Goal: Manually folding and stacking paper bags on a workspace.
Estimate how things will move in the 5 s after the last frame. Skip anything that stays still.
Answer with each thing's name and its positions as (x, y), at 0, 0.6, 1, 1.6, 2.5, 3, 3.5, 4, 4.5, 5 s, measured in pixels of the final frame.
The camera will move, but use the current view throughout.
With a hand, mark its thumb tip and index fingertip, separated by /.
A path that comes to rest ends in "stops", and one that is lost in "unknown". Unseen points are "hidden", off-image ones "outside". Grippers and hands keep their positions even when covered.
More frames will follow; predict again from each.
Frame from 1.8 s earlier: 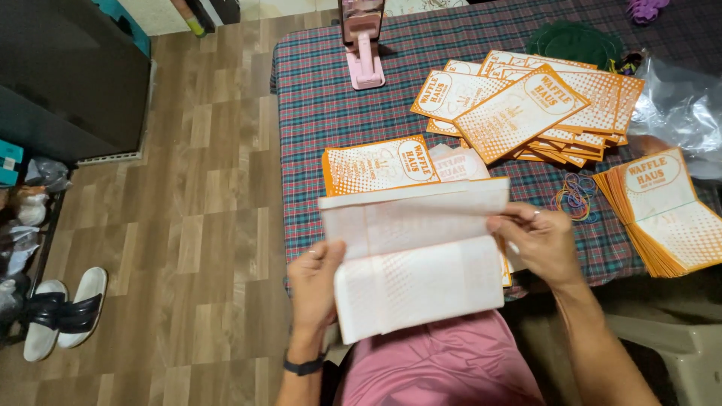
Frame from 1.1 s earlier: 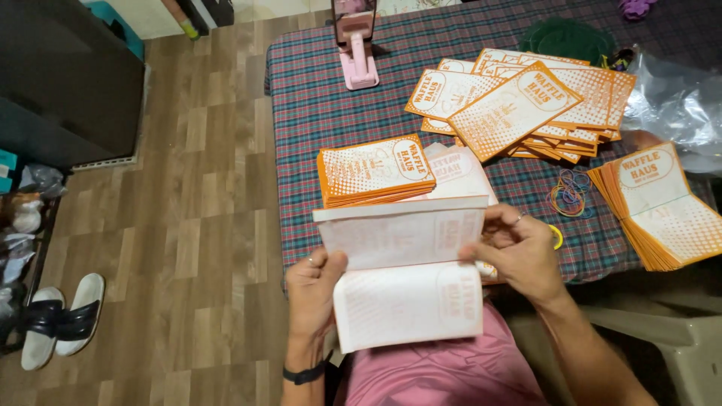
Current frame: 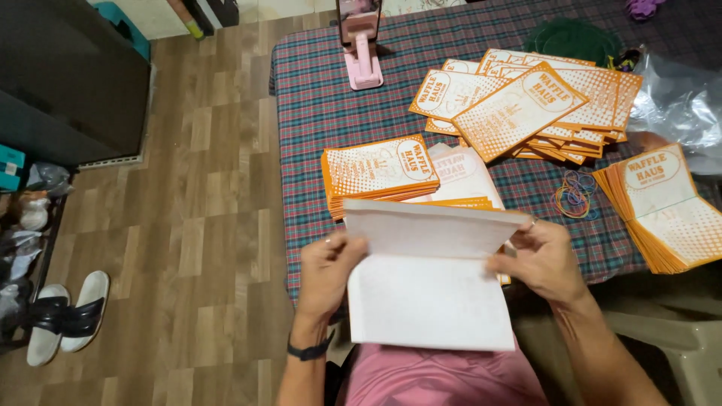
orange and white paper bag: (431, 271) (447, 253) (454, 264) (454, 264) hidden hidden hidden hidden hidden hidden
orange and white paper bag: (380, 167) (383, 168) (439, 219) (444, 237) (428, 256) (294, 266) (419, 264) (283, 251) (449, 247) (445, 221)
left hand: (364, 243)/(367, 244) (352, 194)/(356, 189) (363, 225)/(364, 203) (376, 261)/(381, 254) (360, 256)/(363, 248) (236, 272)/(241, 269) (356, 259)/(359, 250) (225, 270)/(225, 264) (391, 229)/(389, 213) (356, 192)/(354, 180)
right hand: (488, 270)/(490, 231) (506, 235)/(486, 233) (490, 215)/(487, 204) (491, 224)/(499, 208) (492, 237)/(494, 201) (496, 243)/(485, 234) (485, 244)/(488, 226) (515, 242)/(504, 237) (511, 233)/(514, 215) (501, 240)/(478, 249)

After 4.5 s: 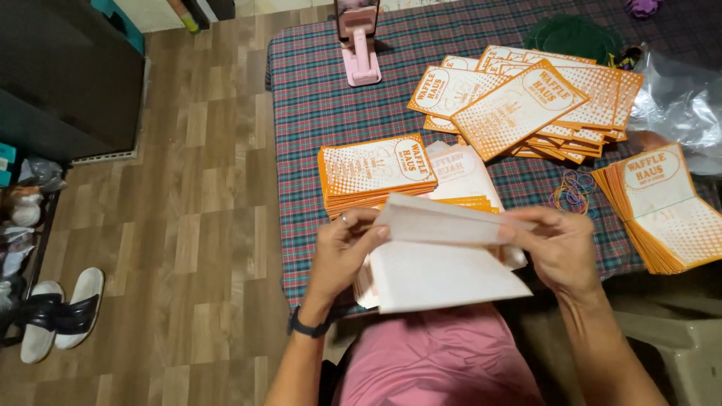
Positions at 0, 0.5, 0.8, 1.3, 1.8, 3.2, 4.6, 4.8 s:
orange and white paper bag: (446, 250) (442, 224) (440, 230) (448, 266) hidden hidden hidden hidden
orange and white paper bag: (377, 165) (381, 163) (381, 171) (440, 229) (450, 221) (269, 254) (353, 280) (428, 273)
left hand: (388, 232)/(386, 216) (352, 194)/(350, 182) (356, 203)/(354, 184) (382, 233)/(371, 191) (380, 256)/(395, 253) (217, 275)/(218, 271) (292, 271)/(296, 265) (369, 254)/(367, 242)
right hand: (508, 235)/(511, 218) (498, 243)/(475, 251) (495, 232)/(473, 240) (478, 218)/(484, 204) (490, 220)/(495, 199) (501, 241)/(480, 238) (503, 243)/(481, 229) (481, 252)/(486, 227)

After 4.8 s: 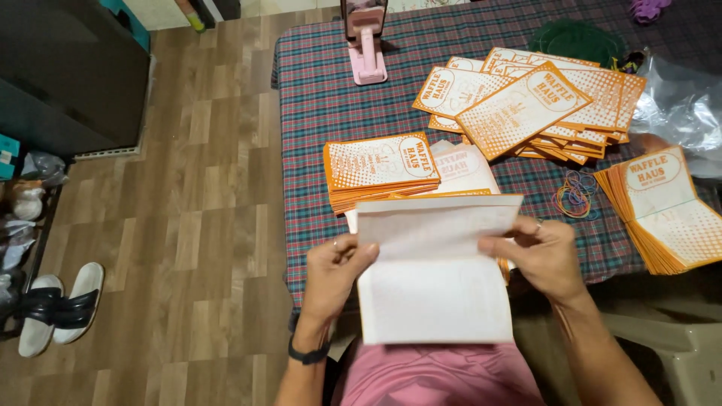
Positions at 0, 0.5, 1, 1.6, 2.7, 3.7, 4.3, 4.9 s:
orange and white paper bag: (434, 267) (454, 249) (467, 252) (467, 252) hidden hidden hidden hidden
orange and white paper bag: (381, 161) (385, 164) (439, 213) (451, 249) (370, 263) (424, 266) (290, 254) (457, 246)
left hand: (374, 251)/(372, 240) (353, 193)/(353, 180) (373, 220)/(381, 209) (371, 260)/(382, 244) (315, 256)/(318, 261) (361, 261)/(365, 257) (240, 267)/(242, 254) (352, 188)/(347, 158)
right hand: (485, 253)/(489, 229) (501, 247)/(482, 248) (494, 218)/(490, 211) (501, 234)/(514, 209) (512, 230)/(515, 216) (488, 250)/(490, 225) (498, 243)/(491, 241) (496, 244)/(489, 234)

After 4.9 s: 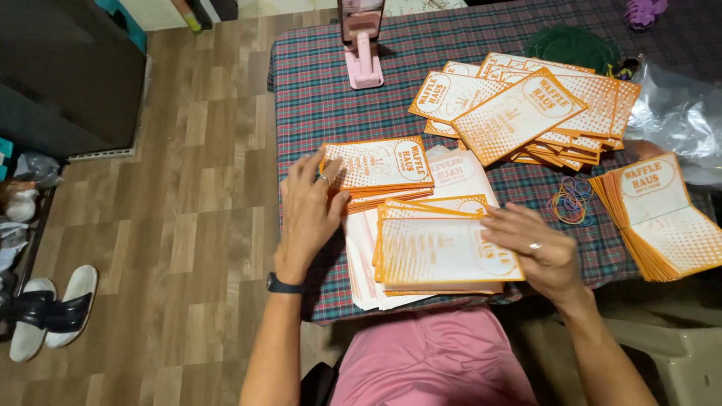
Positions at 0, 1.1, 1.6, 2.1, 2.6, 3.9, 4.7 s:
orange and white paper bag: (451, 249) (452, 271) hidden hidden hidden hidden hidden
orange and white paper bag: (377, 164) (447, 242) (436, 258) (363, 265) (359, 287) (418, 278) (440, 244)
left hand: (345, 193)/(339, 163) (374, 258)/(377, 242) (371, 255)/(376, 252) (306, 255)/(310, 257) (296, 266)/(301, 263) (355, 257)/(356, 257) (327, 185)/(330, 182)
right hand: (490, 247)/(483, 237) (492, 236)/(502, 214) (488, 244)/(493, 230) (514, 229)/(515, 210) (483, 246)/(472, 227) (473, 273)/(476, 243) (501, 229)/(478, 226)

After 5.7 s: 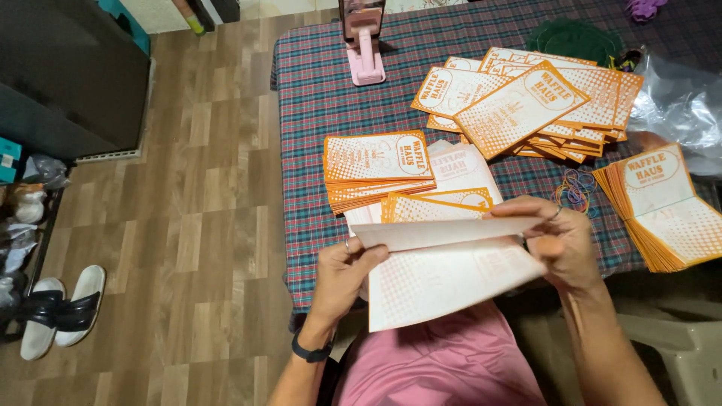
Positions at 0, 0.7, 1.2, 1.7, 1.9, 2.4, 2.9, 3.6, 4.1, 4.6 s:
orange and white paper bag: (446, 265) (373, 262) (338, 275) (422, 270) (367, 273) (337, 259) (447, 248) (450, 260) (450, 260) hidden
orange and white paper bag: (377, 157) (377, 157) (377, 157) (377, 157) (377, 157) (377, 157) (378, 157) (435, 222) (453, 242) (440, 266)
left hand: (380, 255)/(386, 243) (329, 250)/(331, 250) (275, 266)/(279, 254) (356, 261)/(359, 254) (320, 261)/(323, 260) (277, 254)/(279, 246) (348, 184)/(343, 156) (371, 222)/(369, 209) (375, 250)/(386, 235) (375, 254)/(377, 244)
right hand: (539, 258)/(501, 211) (514, 226)/(515, 209) (491, 240)/(478, 225) (488, 250)/(491, 223) (506, 237)/(506, 224) (497, 244)/(483, 230) (497, 242)/(486, 239) (507, 228)/(502, 217) (519, 237)/(528, 227) (498, 250)/(508, 231)

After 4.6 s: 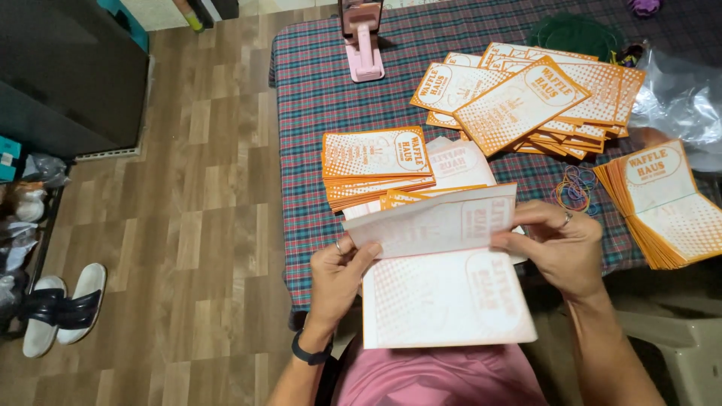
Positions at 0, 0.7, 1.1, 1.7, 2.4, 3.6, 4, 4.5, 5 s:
orange and white paper bag: (440, 263) (280, 256) (383, 287) (348, 281) (435, 269) (431, 224) (444, 227) (441, 222) (433, 230)
orange and white paper bag: hidden hidden hidden (466, 268) hidden (504, 249) hidden hidden hidden
left hand: (374, 251)/(376, 241) (226, 260)/(229, 259) (319, 265)/(319, 269) (297, 261)/(300, 259) (374, 248)/(373, 243) (454, 270)/(451, 242) (445, 241)/(440, 211) (439, 236)/(428, 198) (340, 173)/(331, 134)
right hand: (498, 246)/(508, 227) (521, 241)/(513, 230) (479, 266)/(470, 229) (527, 231)/(522, 223) (486, 249)/(493, 230) (505, 218)/(500, 218) (465, 251)/(465, 202) (445, 243)/(440, 196) (442, 247)/(441, 193)

